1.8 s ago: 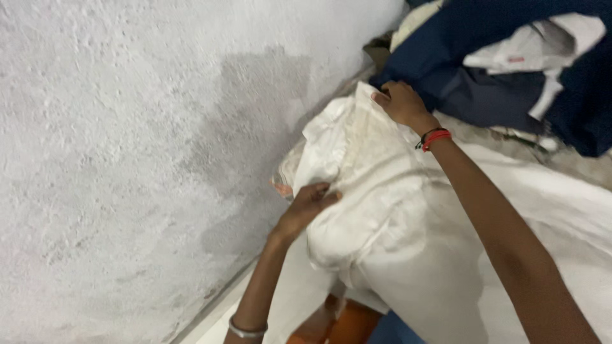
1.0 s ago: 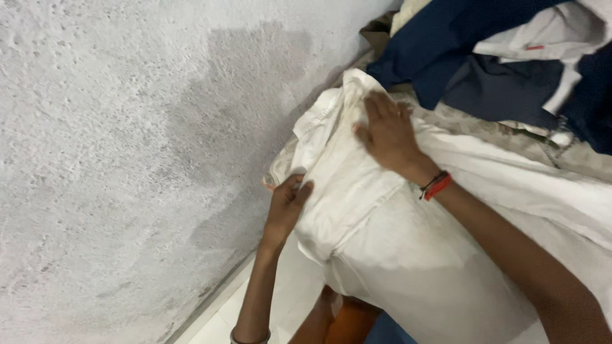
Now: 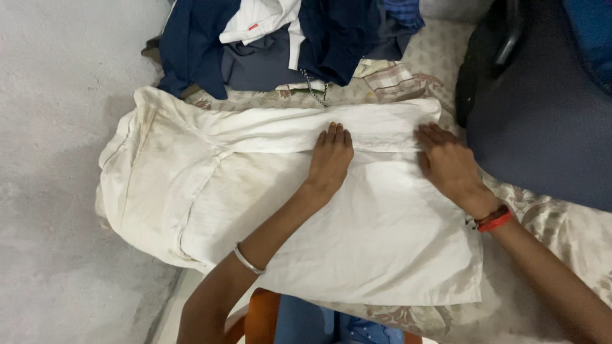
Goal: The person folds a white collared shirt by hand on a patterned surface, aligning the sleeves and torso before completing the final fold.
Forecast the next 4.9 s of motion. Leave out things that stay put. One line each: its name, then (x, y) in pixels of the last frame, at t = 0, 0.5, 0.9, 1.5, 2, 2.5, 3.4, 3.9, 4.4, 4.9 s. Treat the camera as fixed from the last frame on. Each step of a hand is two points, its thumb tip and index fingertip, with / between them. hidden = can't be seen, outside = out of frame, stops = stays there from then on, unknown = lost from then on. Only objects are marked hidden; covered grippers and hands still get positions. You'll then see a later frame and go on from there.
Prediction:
white collared shirt: (306, 196) (303, 200) (315, 197) (317, 198) (308, 190) (299, 191) (317, 199) (323, 194) (318, 192) (316, 193)
left hand: (334, 156)/(343, 132) (348, 157)/(352, 143) (300, 130)/(296, 113) (236, 150)/(230, 139) (167, 255)/(148, 237) (181, 263)/(175, 264) (323, 126)/(320, 114) (347, 114)/(343, 96) (320, 121)/(321, 110) (323, 124)/(322, 117)
right hand: (427, 152)/(419, 132) (441, 156)/(440, 152) (370, 132)/(370, 109) (379, 133)/(383, 108) (203, 232)/(191, 216) (185, 247)/(169, 238) (340, 144)/(336, 147) (368, 110)/(358, 113) (357, 186)/(370, 148) (453, 107)/(439, 119)

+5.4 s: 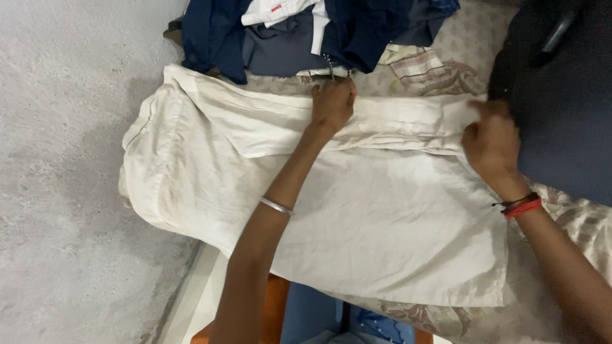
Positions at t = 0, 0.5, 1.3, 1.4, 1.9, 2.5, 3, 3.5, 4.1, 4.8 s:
white collared shirt: (320, 186) (348, 182) (327, 175) (323, 175) (326, 171) (333, 175) (334, 181) (325, 171) stops
left hand: (351, 100)/(352, 93) (266, 126)/(255, 110) (252, 166)/(254, 163) (255, 159)/(253, 157) (267, 151)/(240, 129) (306, 122)/(307, 103) (322, 133)/(306, 101) (349, 247)/(347, 210) (333, 278)/(343, 242) (301, 246)/(305, 237)
right hand: (476, 126)/(475, 103) (342, 105)/(333, 94) (266, 86)/(260, 85) (257, 85)/(251, 84) (226, 120)/(212, 104) (314, 125)/(309, 113) (405, 132)/(414, 100) (392, 233)/(386, 219) (381, 282)/(384, 260) (389, 253)/(391, 228)

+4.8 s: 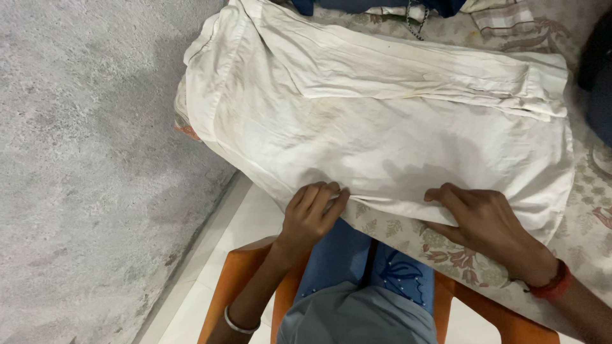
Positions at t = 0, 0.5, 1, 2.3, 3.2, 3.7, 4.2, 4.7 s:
white collared shirt: (378, 124) (371, 120) (378, 114) (378, 114) (378, 106) (376, 102) (368, 108) (365, 103)
left hand: (339, 197)/(345, 188) (351, 201)/(355, 197) (305, 191)/(308, 187) (330, 97)/(322, 102) (349, 136)/(353, 117) (335, 125)/(345, 102) (286, 193)/(258, 175) (251, 205)/(237, 176)
right hand: (428, 220)/(435, 195) (457, 206)/(455, 199) (484, 194)/(485, 187) (572, 162)/(568, 161) (530, 191)/(533, 170) (511, 193)/(517, 166) (341, 175)/(330, 159) (308, 211)/(298, 189)

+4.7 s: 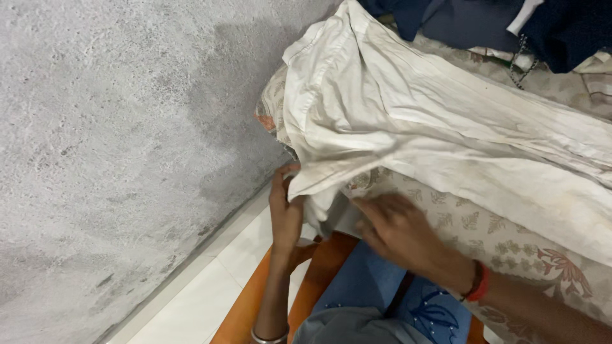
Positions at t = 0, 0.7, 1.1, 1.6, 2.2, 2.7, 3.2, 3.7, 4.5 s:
white collared shirt: (449, 134) (441, 130) (441, 111) (426, 106) (419, 111) (434, 111) (451, 118) (460, 122) (475, 126)
left hand: (303, 197)/(301, 165) (351, 133)/(335, 86) (341, 77)/(336, 71) (331, 66)/(328, 65) (302, 69)/(297, 72) (364, 79)/(365, 61) (380, 88)/(367, 61) (380, 88)/(361, 57) (378, 92)/(377, 77)
right hand: (359, 221)/(356, 196) (427, 16)/(411, 19) outside (350, 56)/(347, 51) (354, 48)/(349, 43) (415, 53)/(419, 47) (481, 98)/(485, 80) (560, 72)/(556, 50) (569, 177)/(578, 173)

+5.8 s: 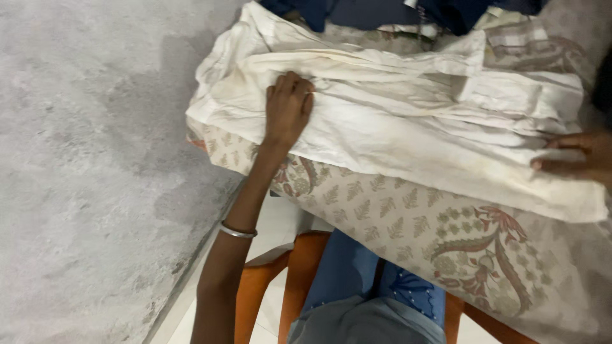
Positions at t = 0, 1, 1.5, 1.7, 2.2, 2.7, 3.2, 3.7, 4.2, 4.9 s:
white collared shirt: (392, 110) (372, 111) (379, 111) (377, 110) (379, 112) (378, 114) (385, 101) (378, 106) (375, 118) (377, 116)
left hand: (311, 96)/(311, 89) (409, 164)/(422, 157) (417, 168)/(423, 136) (418, 170)/(420, 131) (418, 172)/(416, 132) (412, 165)/(412, 136) (370, 103)/(382, 94) (314, 100)/(334, 92) (294, 127)/(299, 116) (270, 120)/(284, 107)
right hand: (530, 163)/(538, 157) (508, 142)/(504, 137) (478, 164)/(483, 140) (467, 182)/(480, 142) (476, 189)/(504, 145) (448, 107)/(479, 77) (521, 68)/(522, 57) (541, 155)/(541, 156) (540, 197)/(537, 180) (503, 192)/(507, 172)

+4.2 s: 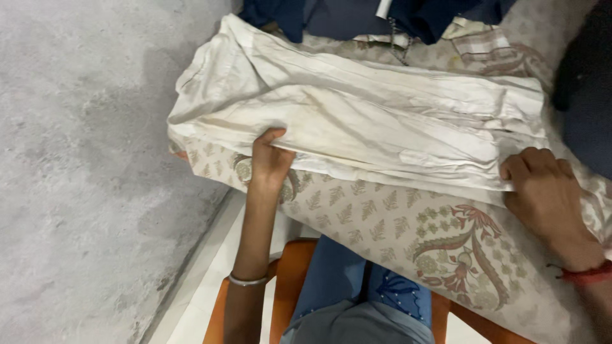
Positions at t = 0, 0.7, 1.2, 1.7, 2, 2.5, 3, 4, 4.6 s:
white collared shirt: (359, 119) (360, 117) (353, 115) (356, 113) (363, 115) (367, 116) (348, 115) (327, 119) (307, 112)
left hand: (280, 130)/(285, 119) (256, 123)/(269, 111) (208, 136)/(218, 129) (303, 126)/(288, 100) (313, 130)/(287, 104) (402, 135)/(398, 104) (456, 141)/(447, 110) (401, 74)/(429, 63) (375, 69)/(408, 56)
right hand: (514, 190)/(510, 174) (480, 187)/(482, 168) (342, 155)/(336, 124) (316, 136)/(312, 100) (363, 146)/(369, 107) (427, 159)/(438, 121) (493, 147)/(545, 134) (393, 58)/(409, 27) (396, 75)/(407, 45)

